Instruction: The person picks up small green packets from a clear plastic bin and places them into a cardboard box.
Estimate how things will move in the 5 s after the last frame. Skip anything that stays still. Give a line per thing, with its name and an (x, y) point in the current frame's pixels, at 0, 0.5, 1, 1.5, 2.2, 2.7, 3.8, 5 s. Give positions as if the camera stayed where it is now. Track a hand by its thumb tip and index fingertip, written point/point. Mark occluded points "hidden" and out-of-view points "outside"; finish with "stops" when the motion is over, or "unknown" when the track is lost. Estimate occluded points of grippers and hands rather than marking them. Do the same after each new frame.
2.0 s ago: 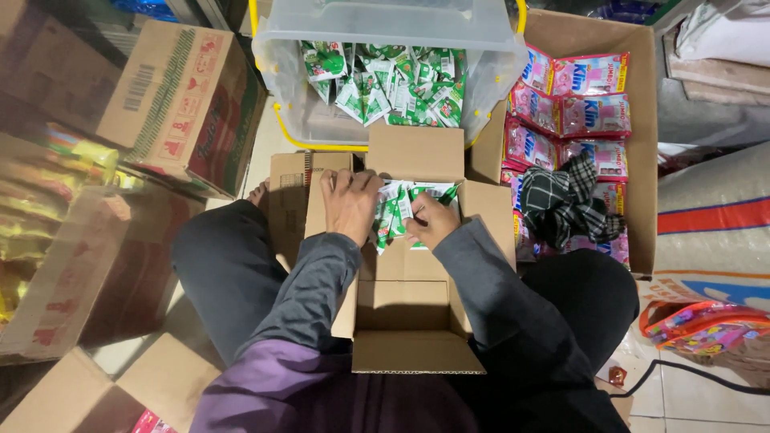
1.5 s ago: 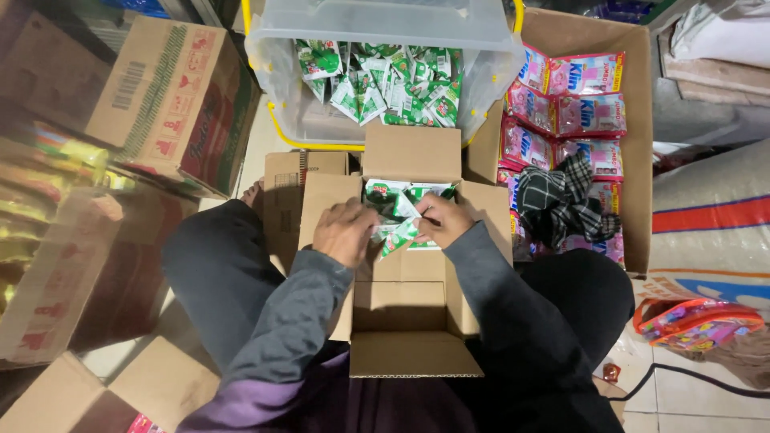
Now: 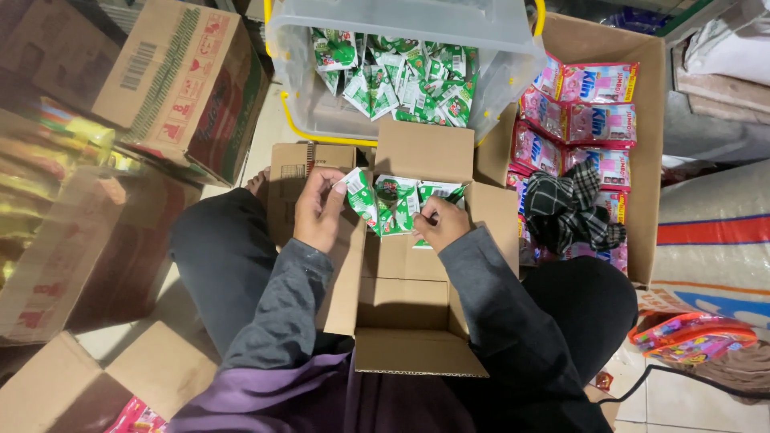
green triangular packet: (361, 197) (368, 203) (384, 203) (408, 213) (392, 213) (410, 205) (401, 219) (408, 208)
left hand: (341, 185)/(344, 180) (348, 189)/(349, 184) (360, 194)/(358, 189) (394, 233)/(390, 206) (390, 219)/(377, 196) (401, 217)/(396, 194) (373, 211)/(376, 210) (395, 215)/(385, 198)
right hand: (410, 223)/(419, 222) (413, 221)/(423, 201) (401, 242)/(400, 198) (420, 190)/(414, 185) (411, 189)/(408, 180) (424, 213)/(432, 197) (416, 218)/(409, 203) (420, 218)/(427, 202)

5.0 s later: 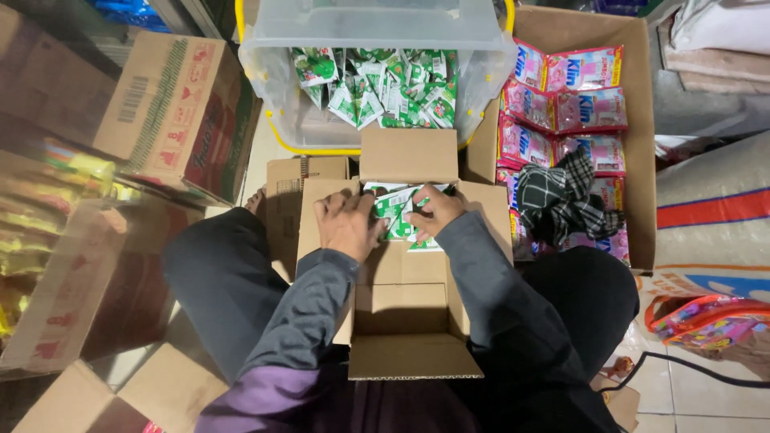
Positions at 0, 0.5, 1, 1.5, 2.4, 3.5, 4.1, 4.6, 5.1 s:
green triangular packet: (395, 209) (381, 206) (394, 215) (395, 208) (392, 213) (425, 233) (473, 194) (485, 182) (482, 184)
green triangular packet: hidden hidden hidden hidden hidden hidden (406, 218) (402, 232) (439, 222)
left hand: (381, 218)/(369, 201) (376, 215)/(365, 210) (384, 229)/(375, 207) (380, 228)/(374, 205) (379, 236)/(369, 208) (396, 239)/(407, 211) (404, 241)/(408, 199) (418, 240)/(402, 206) (437, 238)/(437, 213)
right hand: (408, 218)/(415, 202) (408, 218)/(398, 196) (389, 196)/(390, 181) (408, 222)/(415, 201) (394, 198)/(395, 192) (433, 211)/(430, 210) (506, 188)/(506, 180) (525, 173)/(527, 168) (519, 176)/(522, 171)

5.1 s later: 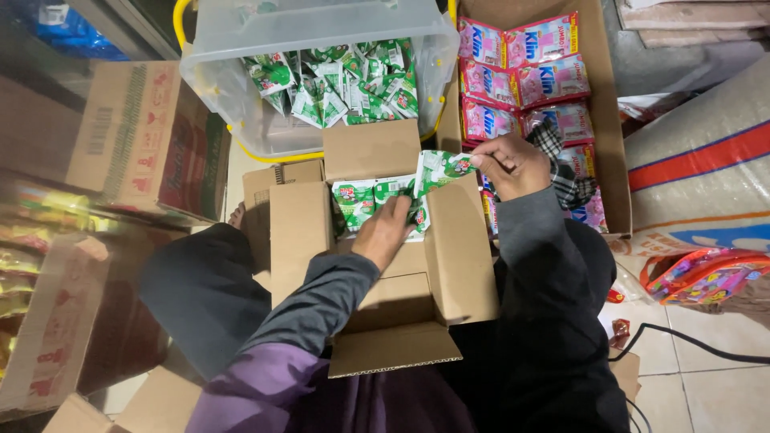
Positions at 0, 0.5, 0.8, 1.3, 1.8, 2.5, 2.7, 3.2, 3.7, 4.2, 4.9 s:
green triangular packet: (440, 170) (441, 169) (443, 169) (442, 169) (440, 170) (442, 170) (444, 170) (442, 168) (444, 168) (433, 175) (400, 195)
green triangular packet: (408, 213) (409, 213) (402, 217) (405, 232) (420, 229) (404, 215) (412, 219) (406, 222) (408, 217) (401, 220) (392, 222)
left hand: (408, 228)/(404, 204) (398, 227)/(398, 205) (399, 225)/(386, 204) (407, 255)/(413, 208) (417, 233)/(408, 230) (403, 232)/(391, 206) (421, 244)/(399, 191) (395, 222)/(397, 202) (403, 233)/(394, 205) (378, 224)/(381, 205) (360, 225)/(363, 217)
right hand: (475, 157)/(477, 151) (475, 157)/(474, 150) (475, 156)/(474, 152) (478, 155)/(477, 152) (476, 157)/(476, 151) (477, 156)/(477, 150) (479, 156)/(479, 151) (480, 153)/(480, 148) (478, 156)/(479, 149) (466, 162)/(466, 156) (426, 184)/(422, 180)

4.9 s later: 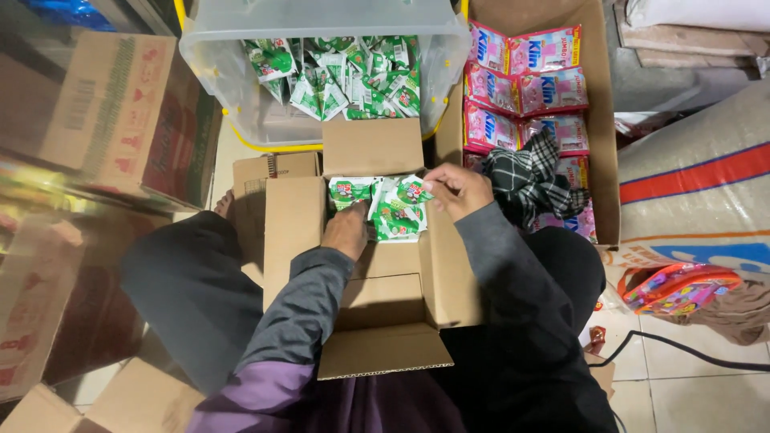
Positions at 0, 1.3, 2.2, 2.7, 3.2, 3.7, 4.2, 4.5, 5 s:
green triangular packet: (404, 196) (381, 274) (355, 287) (355, 292) (355, 292) (344, 297) stops
green triangular packet: (392, 223) (359, 253) (341, 212) (325, 203) (322, 201) (325, 204) (342, 217) (359, 242) (369, 287)
left hand: (359, 223)/(363, 216) (358, 237)/(361, 236) (335, 216)/(334, 210) (316, 201)/(313, 202) (313, 199)/(311, 201) (317, 201)/(314, 202) (335, 216)/(332, 214) (353, 235)/(350, 231) (364, 257)/(362, 257)
right hand: (432, 187)/(428, 182) (400, 259)/(391, 253) (368, 272)/(371, 275) (360, 276)/(359, 275) (374, 306)/(348, 283) (364, 297)/(344, 275) (375, 238)/(370, 213) (376, 263)/(371, 226) (392, 275)/(383, 263)

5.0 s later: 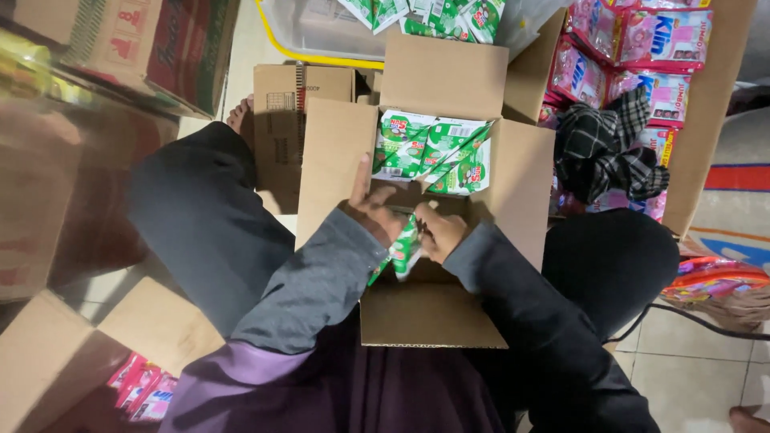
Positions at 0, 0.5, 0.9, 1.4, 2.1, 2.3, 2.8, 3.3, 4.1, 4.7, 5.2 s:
green triangular packet: (405, 247) (405, 243) (405, 259) (385, 263) (392, 280) stops
green triangular packet: hidden hidden hidden hidden hidden hidden (415, 2) outside (438, 152) (481, 165) (483, 167)
black checkered cloth: (605, 152) (605, 152) (605, 152) (605, 152) (611, 127) (576, 139) (618, 119) (626, 107) (527, 125) (558, 138) (538, 135)
left hand: (404, 212)/(401, 212) (403, 197)/(398, 195) (397, 206)/(393, 200) (397, 200)/(394, 198) (339, 3)/outside outside outside outside (448, 167)/(456, 108) (478, 199)/(477, 121) (479, 198)/(477, 146)
right hand: (427, 233)/(419, 217) (414, 232)/(417, 214) (423, 251)/(411, 226) (400, 271)/(389, 232) (553, 140)/(580, 107) (587, 144)/(600, 111) (641, 112)/(678, 73) (646, 99)/(692, 64) (438, 130)/(509, 52) (566, 103)/(561, 84) (524, 103)/(559, 81)

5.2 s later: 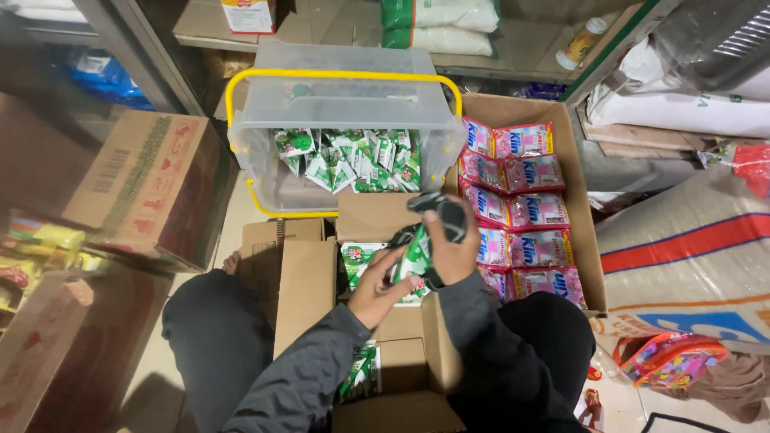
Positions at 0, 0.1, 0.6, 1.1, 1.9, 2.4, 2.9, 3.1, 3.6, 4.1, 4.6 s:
green triangular packet: (415, 259) (411, 242) (397, 277) (409, 292) (402, 357) (401, 355) (401, 348) (401, 351) (409, 359) (414, 364) (411, 348)
black checkered cloth: (438, 229) (459, 220) (418, 243) (508, 222) (543, 219) (538, 219) (537, 221) (534, 220) (532, 218) (527, 222) (518, 218)
left hand: (416, 281)/(409, 245) (406, 271)/(406, 243) (401, 279)/(403, 246) (400, 316)/(419, 285) (370, 337)/(403, 342) (392, 353)/(395, 336) (379, 344)/(392, 335) (386, 369)/(399, 329) (383, 359)/(400, 342) (396, 347)/(407, 342) (390, 264)/(395, 258)
right hand: (426, 212)/(444, 198) (441, 206)/(452, 193) (406, 236)/(401, 217) (519, 204)/(532, 196) (555, 196)/(567, 191) (546, 195)/(559, 191) (540, 196)/(551, 193) (537, 194)/(549, 192) (536, 193)/(548, 191) (528, 196)/(540, 193) (521, 196)/(532, 187)

